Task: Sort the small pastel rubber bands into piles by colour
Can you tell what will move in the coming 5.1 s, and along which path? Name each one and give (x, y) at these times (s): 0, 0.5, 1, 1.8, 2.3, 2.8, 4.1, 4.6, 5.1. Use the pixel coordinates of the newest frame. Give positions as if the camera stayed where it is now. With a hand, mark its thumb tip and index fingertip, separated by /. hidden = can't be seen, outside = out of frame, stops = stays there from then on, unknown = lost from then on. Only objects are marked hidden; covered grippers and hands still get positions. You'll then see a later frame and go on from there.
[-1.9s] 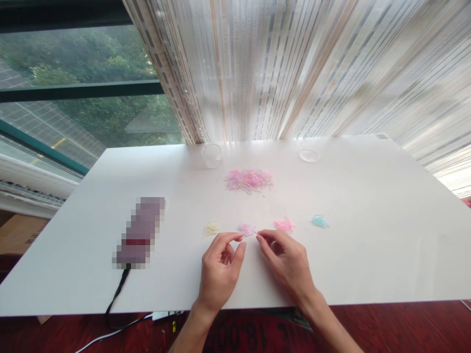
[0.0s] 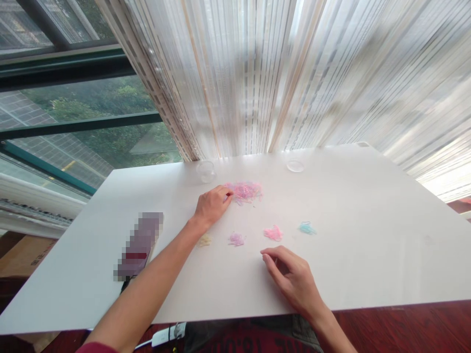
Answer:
pink rubber band: hidden (229, 191) (259, 250) (259, 258) (258, 259) (258, 260) (277, 231) (275, 227) hidden
left hand: (229, 196)/(233, 196) (232, 191)/(228, 192) (256, 252)/(257, 250) (256, 263)/(258, 260) (254, 263)/(256, 262) (254, 263)/(257, 264) (252, 258)/(257, 263) (252, 258)/(257, 267) (248, 254)/(253, 258)
right hand: (268, 256)/(262, 259) (267, 256)/(262, 260) (268, 258)/(263, 258) (265, 258)/(261, 262) (265, 259)/(261, 261) (262, 261)/(258, 262) (281, 231)/(279, 235) (276, 225)/(276, 230) (282, 232)/(279, 230)

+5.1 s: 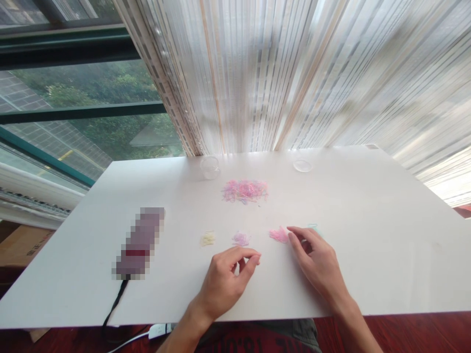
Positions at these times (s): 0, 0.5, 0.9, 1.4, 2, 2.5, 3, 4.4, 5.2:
pink rubber band: hidden hidden hidden (260, 222) (262, 257) (260, 258) (260, 261) stops
left hand: (255, 256)/(260, 261) (239, 201)/(241, 199) (239, 196)/(240, 196) (258, 220)/(259, 225) (263, 256)/(260, 260) (255, 263)/(264, 257) (257, 265)/(266, 259) (256, 264)/(257, 265) (254, 265)/(258, 266)
right hand: (290, 234)/(286, 232) (286, 255)/(279, 254) (286, 254)/(279, 255) (288, 253)/(281, 253) (270, 261)/(265, 261) (268, 261)/(263, 263) (267, 263)/(261, 266) (268, 263)/(266, 269) (271, 264)/(270, 270)

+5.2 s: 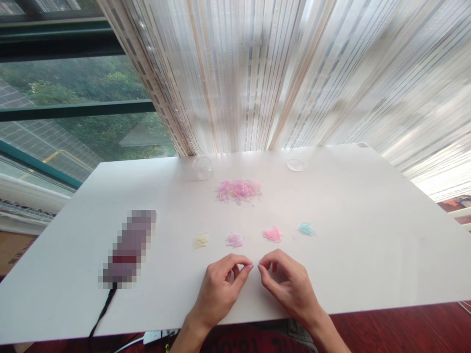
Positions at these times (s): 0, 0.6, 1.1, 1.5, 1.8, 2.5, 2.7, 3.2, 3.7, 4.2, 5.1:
blue rubber band: (256, 265) (302, 237) (312, 225) hidden hidden hidden hidden hidden hidden hidden hidden
pink rubber band: (252, 265) (251, 261) (252, 259) (252, 259) (252, 258) (254, 262) (253, 262) (270, 241) (272, 232) hidden hidden
left hand: (248, 266)/(251, 266) (246, 263)/(249, 265) (247, 263)/(250, 262) (248, 263)/(250, 257) (249, 265)/(252, 262) (248, 264)/(249, 264) (247, 264)/(248, 264) (248, 264)/(247, 262) (247, 265)/(248, 258) (246, 265)/(248, 263) (237, 198)/(239, 194)
right hand: (265, 264)/(263, 271) (305, 239)/(303, 240) (315, 225)/(312, 227) (259, 260)/(258, 258) (254, 260)/(252, 266) (258, 261)/(257, 268) (258, 262)/(257, 268) (274, 244)/(271, 249) (276, 234)/(273, 232) (286, 239)/(281, 238) (287, 249)/(279, 250)

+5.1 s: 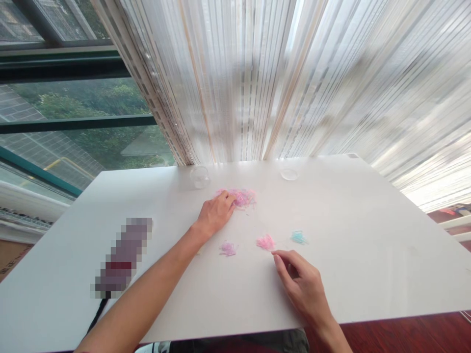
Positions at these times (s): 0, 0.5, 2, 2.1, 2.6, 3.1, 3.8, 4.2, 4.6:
blue rubber band: hidden hidden (244, 269) (244, 269) (276, 254) (301, 234) hidden hidden hidden
left hand: (231, 206)/(234, 203) (231, 196)/(231, 197) (241, 269)/(245, 273) stops
right hand: (277, 258)/(271, 259) (276, 257)/(271, 259) (249, 269)/(246, 277) (249, 268)/(246, 276) (280, 255)/(279, 259) (304, 233)/(304, 237) (270, 263)/(266, 257) (248, 270)/(244, 271) (249, 270)/(244, 273)

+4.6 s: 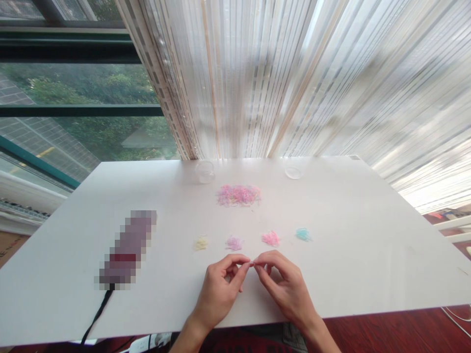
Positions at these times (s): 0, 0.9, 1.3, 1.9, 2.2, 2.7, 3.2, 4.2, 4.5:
blue rubber band: (252, 263) (307, 230) hidden hidden hidden hidden hidden hidden hidden
pink rubber band: hidden hidden hidden hidden hidden hidden hidden (239, 188) (257, 233)
left hand: (249, 264)/(250, 265) (246, 264)/(249, 265) (249, 265)/(251, 268) (233, 206)/(238, 195) (238, 199)/(244, 189) (237, 191)/(239, 191) (236, 190)/(237, 191) (244, 185)/(238, 190) (258, 232)/(255, 236)
right hand: (258, 264)/(253, 267) (311, 231)/(307, 232) (316, 231)/(314, 237) (270, 257)/(264, 261) (270, 258)/(264, 264) (269, 258)/(264, 263) (269, 257)/(264, 263) (269, 257)/(263, 263) (270, 257)/(264, 255)

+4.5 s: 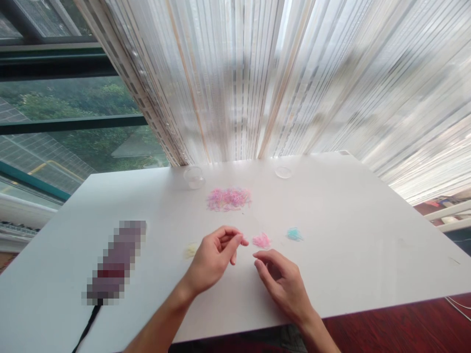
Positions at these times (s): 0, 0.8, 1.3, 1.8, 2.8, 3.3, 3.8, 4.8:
pink rubber band: (244, 236) (247, 264) (247, 266) (246, 269) (247, 272) (269, 235) (265, 235) hidden
left hand: (244, 236)/(243, 239) (241, 270)/(244, 268) (242, 272)/(247, 268) (242, 272)/(247, 270) (243, 273)/(247, 273) (241, 273)/(245, 273) (241, 273)/(245, 272) (237, 268)/(243, 265)
right hand: (258, 261)/(253, 259) (252, 263)/(250, 267) (253, 266)/(251, 267) (251, 269)/(249, 271) (251, 271)/(248, 276) (272, 235)/(271, 240) (268, 234)/(266, 240) (250, 270)/(246, 274)

